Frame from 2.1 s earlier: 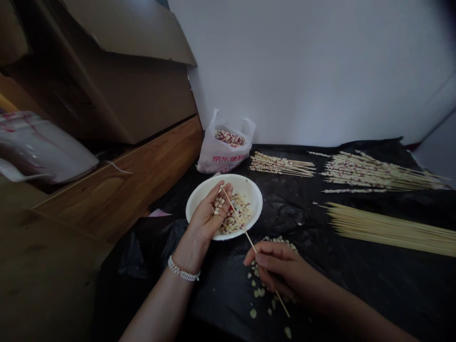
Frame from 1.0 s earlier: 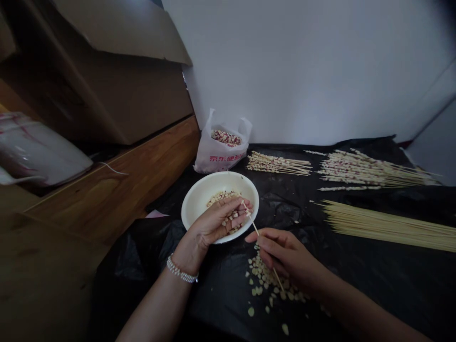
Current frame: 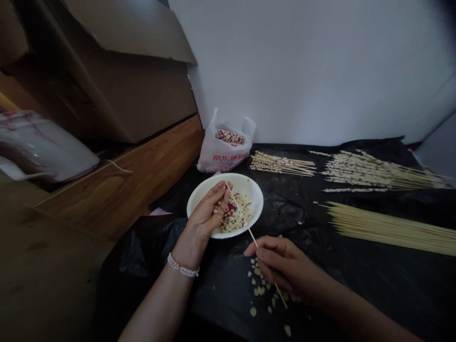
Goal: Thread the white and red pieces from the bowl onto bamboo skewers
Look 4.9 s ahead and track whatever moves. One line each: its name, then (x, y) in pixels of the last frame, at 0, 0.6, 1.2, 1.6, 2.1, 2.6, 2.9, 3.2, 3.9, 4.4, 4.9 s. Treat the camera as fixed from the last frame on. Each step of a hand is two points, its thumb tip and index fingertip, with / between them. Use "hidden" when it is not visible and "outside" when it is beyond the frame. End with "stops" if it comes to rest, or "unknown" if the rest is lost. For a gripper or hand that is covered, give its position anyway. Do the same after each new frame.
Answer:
bamboo skewer with kernels: (255, 243) (252, 253) (253, 255) (251, 250) (252, 250) (259, 243) (260, 236) (260, 229) (257, 236) (252, 253) (253, 252)
handful of white and red kernels: (218, 206) (215, 207) (216, 207) (218, 204) (218, 203) (226, 211) (233, 218) (225, 209) (221, 205) stops
left hand: (224, 192)/(223, 180) (220, 191)/(216, 178) (222, 189)/(217, 177) (223, 187)/(223, 179) (220, 185)/(221, 179) (235, 191)/(240, 189) (247, 201)/(252, 200) (230, 194)/(239, 188) (224, 189)/(229, 181) (224, 190)/(220, 177) (221, 189)/(221, 179)
right hand: (253, 246)/(245, 258) (249, 258)/(245, 272) (249, 257)/(246, 272) (248, 256)/(245, 271) (248, 253)/(245, 269) (252, 244)/(247, 254) (256, 239)/(248, 246) (257, 234)/(249, 242) (254, 241)/(246, 250) (249, 257)/(245, 273) (249, 256)/(245, 270)

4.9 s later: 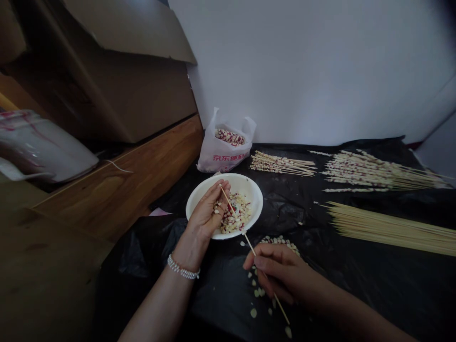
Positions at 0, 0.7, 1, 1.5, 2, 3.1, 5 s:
bamboo skewer with kernels: (254, 253) (254, 253) (255, 255) (255, 248) (255, 249) (264, 225) (287, 203)
handful of white and red kernels: (217, 207) (217, 207) (217, 207) (216, 204) (216, 205) (235, 215) hidden
left hand: (221, 189)/(221, 179) (221, 189)/(220, 179) (222, 189)/(222, 180) (220, 187)/(224, 180) (225, 188)/(222, 182) (243, 194)/(245, 195) (161, 222)/(163, 212)
right hand: (250, 257)/(246, 271) (251, 256)/(245, 272) (250, 256)/(245, 272) (251, 250)/(246, 265) (252, 251)/(246, 266) (262, 229)/(253, 239) (295, 226)/(298, 232)

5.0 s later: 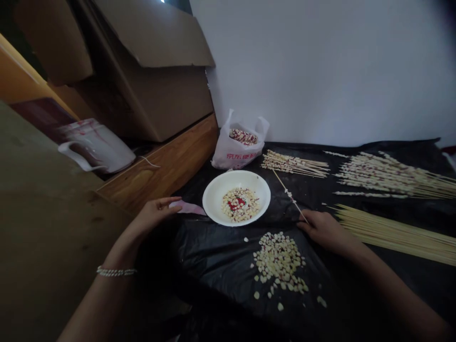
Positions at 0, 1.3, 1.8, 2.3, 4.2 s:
bamboo skewer with kernels: (294, 201) (309, 194) (321, 191) (326, 184) (302, 192)
black plastic sheet: (292, 230) (296, 222) (307, 215) (307, 210) (291, 210)
left hand: (182, 209)/(183, 201) (201, 185)/(201, 186) (205, 182)/(204, 181) (207, 176)/(207, 174) unknown
right hand: (300, 223)/(301, 229) (312, 213)/(314, 221) (327, 210)/(325, 215) (324, 205)/(321, 201) (309, 210)/(307, 210)

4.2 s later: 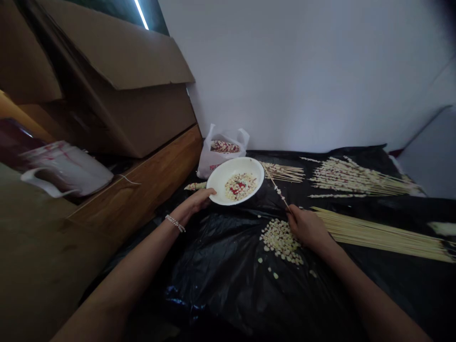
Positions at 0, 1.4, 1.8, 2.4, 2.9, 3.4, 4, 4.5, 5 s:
bamboo skewer with kernels: (283, 199) (279, 206) (279, 205) (274, 211) (287, 199) (291, 194) (266, 217) (258, 231) (257, 233)
black plastic sheet: (274, 217) (258, 253) (251, 258) (250, 262) (252, 255) (272, 202) stops
handful of white and red kernels: hidden hidden hidden hidden hidden (185, 199) (226, 197) stops
right hand: (289, 215)/(288, 215) (278, 217)/(274, 218) (278, 218)/(273, 218) (274, 221)/(271, 224) (283, 213)/(278, 214) (285, 209)/(278, 204) (265, 228)/(257, 233) (255, 243)/(250, 248) (255, 245)/(250, 250)

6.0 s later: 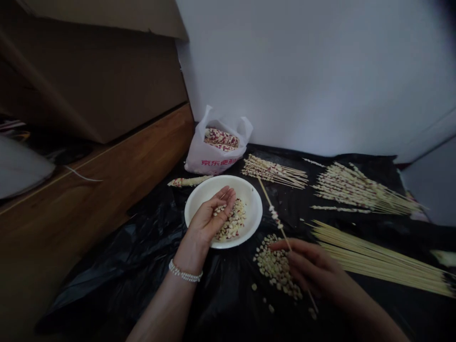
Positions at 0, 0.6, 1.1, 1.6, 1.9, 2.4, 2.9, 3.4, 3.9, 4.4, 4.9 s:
bamboo skewer with kernels: (286, 240) (261, 238) (267, 246) (261, 253) (261, 253) (261, 253) (261, 253) (260, 254) (258, 260) stops
left hand: (227, 204)/(225, 186) (226, 198)/(226, 186) (228, 202)/(221, 180) (215, 190)/(226, 185) (225, 195)/(228, 187) (218, 191)/(220, 185) (226, 195)/(221, 181) (225, 195)/(220, 182) (227, 196)/(222, 182) stops
right hand: (284, 251)/(270, 250) (261, 255)/(249, 255) (266, 256)/(251, 261) (258, 263)/(248, 266) (258, 264)/(247, 268) (259, 266)/(247, 269) (259, 264)/(248, 268) (257, 265)/(246, 270) (255, 270)/(243, 276) (255, 269)/(243, 276) (255, 268)/(243, 272)

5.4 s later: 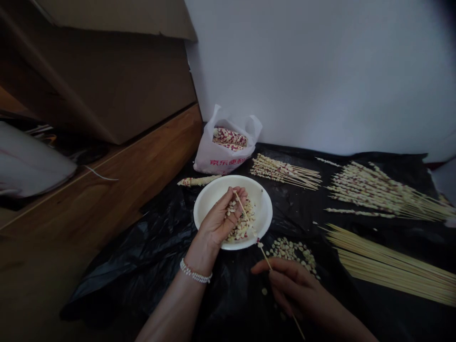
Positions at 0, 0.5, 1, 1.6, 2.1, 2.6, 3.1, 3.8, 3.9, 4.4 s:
bamboo skewer with kernels: (268, 262) (268, 262) (272, 256) (276, 248) (274, 251) (269, 256) (267, 258) stops
handful of white and red kernels: (231, 209) (230, 208) (238, 215) (236, 215) (230, 208) (230, 210) (230, 210) (229, 211) (229, 209) (225, 209)
left hand: (231, 190)/(236, 186) (233, 190)/(237, 188) (246, 196)/(247, 194) (248, 209)/(248, 190) (237, 206)/(233, 188) (231, 193)/(235, 186) (236, 194)/(235, 184) (236, 193)/(234, 184) (234, 191)/(233, 184) (233, 191)/(229, 182)
right hand: (264, 271)/(251, 273) (264, 271)/(252, 271) (267, 261)/(255, 262) (272, 256)/(259, 254) (270, 257)/(257, 257) (267, 265)/(254, 267) (265, 265)/(253, 268) (265, 265)/(252, 270) (265, 266)/(252, 271) (268, 263)/(254, 272)

